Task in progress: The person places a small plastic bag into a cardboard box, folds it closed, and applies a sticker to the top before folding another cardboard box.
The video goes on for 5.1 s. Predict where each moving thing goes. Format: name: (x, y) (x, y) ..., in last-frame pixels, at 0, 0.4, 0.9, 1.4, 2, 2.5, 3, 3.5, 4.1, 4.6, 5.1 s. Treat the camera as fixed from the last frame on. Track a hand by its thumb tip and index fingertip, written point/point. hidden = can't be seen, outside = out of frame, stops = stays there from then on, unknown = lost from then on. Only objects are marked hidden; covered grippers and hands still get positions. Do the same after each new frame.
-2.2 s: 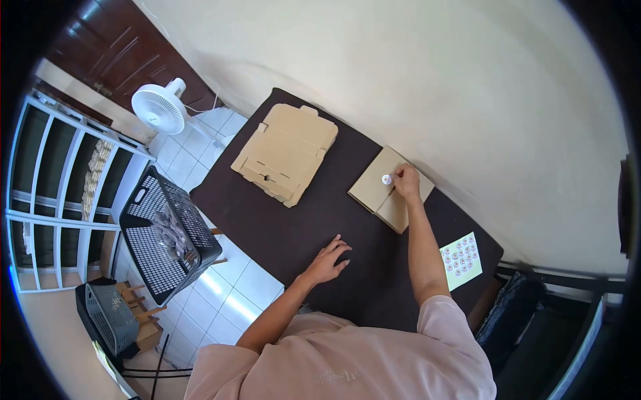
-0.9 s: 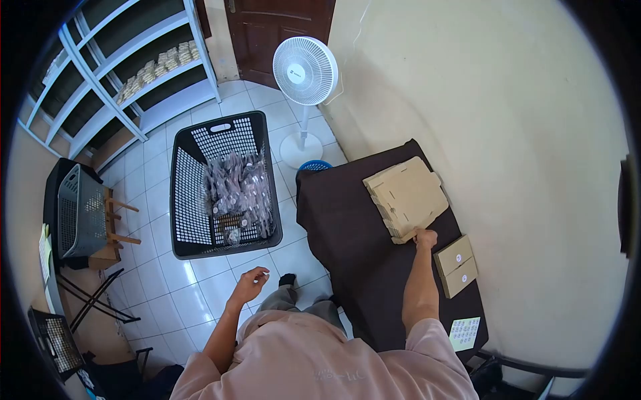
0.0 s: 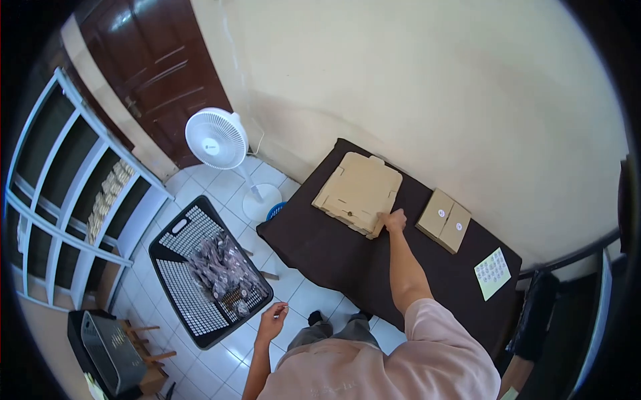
closed cardboard box with round sticker: (436, 213) (436, 213) (436, 213) (438, 213) (432, 224) (446, 228) hidden hidden hidden hidden hidden
closed cardboard box with round sticker: (455, 228) (455, 228) (455, 228) (455, 228) (470, 236) (453, 216) (456, 207) stops
foldable cardboard box blank: (359, 192) (364, 189) (424, 290) (429, 303) (429, 303) (429, 303) (429, 303) (433, 305) (436, 267) stops
left hand: (287, 310)/(287, 305) (318, 292)/(318, 288) (400, 271)/(397, 270) (432, 222)/(422, 211) (426, 219)/(422, 207) (435, 208)/(428, 202) (447, 209)/(439, 187) (426, 283)/(422, 279) (423, 279)/(424, 266) (431, 292)/(428, 286) (421, 285)/(418, 277)
right hand: (387, 214)/(392, 216) (390, 205)/(389, 204) (449, 313)/(451, 316) (466, 252)/(470, 252) (475, 250)/(471, 248) (467, 221)/(476, 215) (473, 212)/(469, 214) (468, 315)/(474, 318) (455, 291)/(463, 283) (442, 298)/(446, 295) (446, 300)/(451, 295)

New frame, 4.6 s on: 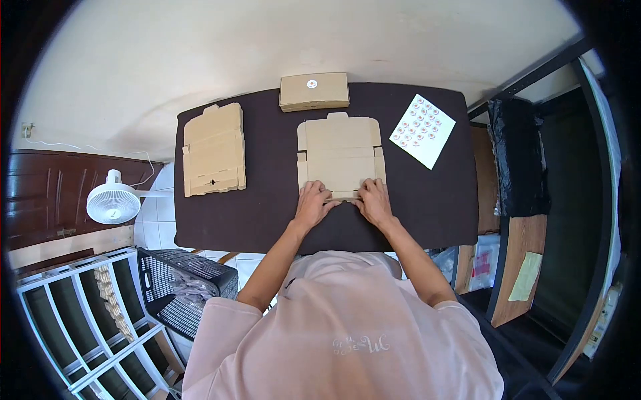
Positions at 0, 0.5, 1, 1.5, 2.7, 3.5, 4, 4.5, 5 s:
foldable cardboard box blank: (340, 158) (340, 160) (342, 157) (342, 152) (344, 158) (344, 159) (355, 156) (347, 160) (356, 192)
left hand: (336, 204)/(329, 198) (320, 202)/(310, 196) (315, 203)/(310, 187) (332, 188)/(309, 170) (300, 185)/(300, 194) (284, 166)/(290, 176) (330, 174)/(320, 163) (334, 190)/(325, 182) (290, 211)/(289, 208)
right hand: (356, 202)/(360, 196) (366, 199)/(370, 191) (366, 199)/(369, 192) (351, 188)/(361, 167) (369, 210)/(367, 202) (386, 187)/(394, 186) (348, 197)/(352, 180) (361, 183)/(367, 167) (386, 154)/(379, 148)

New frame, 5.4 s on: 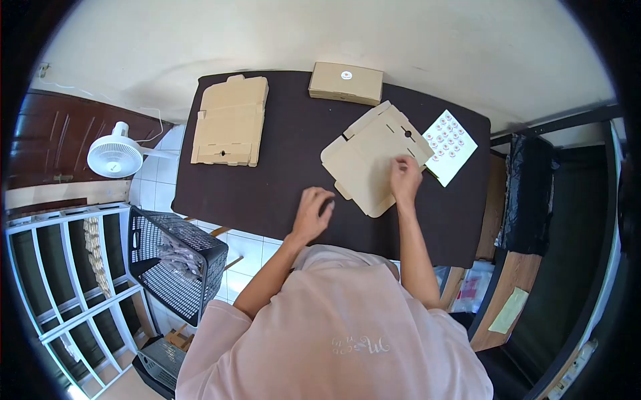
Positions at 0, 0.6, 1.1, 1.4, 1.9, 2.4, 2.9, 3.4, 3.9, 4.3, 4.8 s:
foldable cardboard box blank: (376, 158) (376, 159) (374, 159) (376, 158) (375, 157) (375, 166) (361, 171) (349, 175) (348, 170) stops
left hand: (330, 205)/(330, 195) (322, 183)/(321, 184) (337, 182)/(328, 176) (340, 189)/(333, 178) (357, 214)/(353, 201) (327, 154)/(327, 147) (365, 255)/(366, 246) (352, 223)/(354, 199) (351, 223)/(357, 204) (344, 205)/(342, 197) (340, 197)/(337, 193)
right hand: (392, 163)/(396, 156) (382, 202)/(392, 193) (368, 219)/(369, 209) (363, 216)/(365, 202) (364, 210)/(367, 202) (392, 196)/(391, 198) (369, 146)/(375, 125) (390, 199)/(404, 203) (389, 189)/(390, 191) (386, 192)/(385, 192) (329, 217)/(332, 217)

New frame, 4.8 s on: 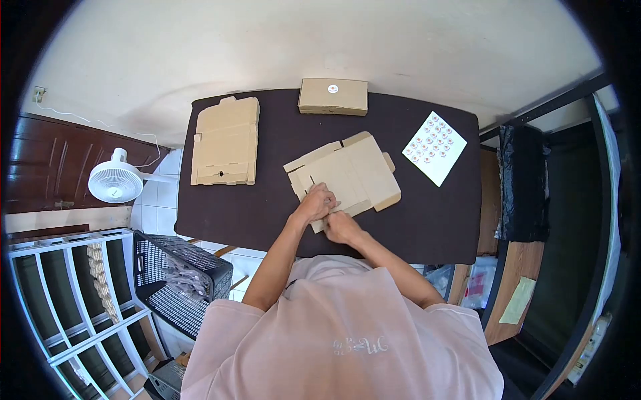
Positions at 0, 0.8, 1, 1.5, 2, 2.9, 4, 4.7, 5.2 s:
foldable cardboard box blank: (344, 179) (343, 184) (343, 185) (342, 184) (341, 182) (340, 196) (347, 210) (349, 199) (351, 199)
left hand: (338, 207)/(334, 203) (334, 222)/(336, 218) (316, 226)/(313, 235) (302, 205)/(302, 213) (337, 242)/(337, 242) (312, 184)/(294, 177) (304, 226)/(317, 206) (315, 211)/(322, 193) (319, 217)/(321, 197)
right hand: (329, 228)/(331, 227) (362, 227)/(362, 218) (340, 239)/(339, 224) (336, 233)/(336, 222) (378, 198)/(384, 198) (374, 161)/(375, 160) (319, 214)/(326, 195) (351, 184)/(360, 165) (359, 193)/(370, 170)

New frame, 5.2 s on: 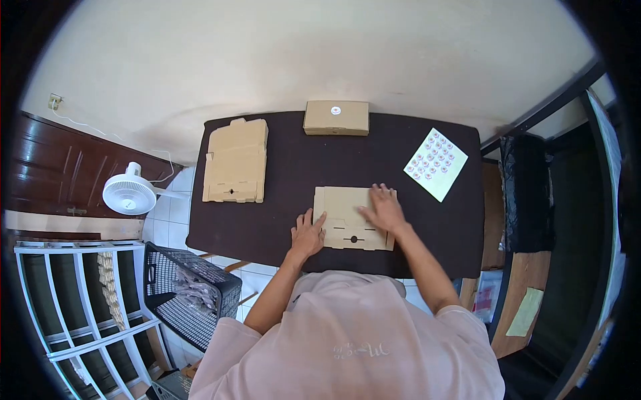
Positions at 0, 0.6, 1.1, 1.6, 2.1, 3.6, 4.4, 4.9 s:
foldable cardboard box blank: (354, 216) (358, 205) (360, 202) (357, 206) stops
left hand: (323, 233)/(325, 214) (312, 232)/(323, 223) (324, 215)/(331, 214) (339, 236)/(334, 236) (337, 234)/(333, 234) (326, 220)/(331, 215) (332, 221)/(333, 211) (331, 217)/(332, 212)
right hand: (361, 210)/(372, 188) (405, 224)/(409, 213) (395, 227)/(391, 227) (373, 250)/(380, 238) (370, 251)/(375, 245) (431, 174)/(431, 173) (390, 207)/(401, 199) (389, 200)/(394, 202)

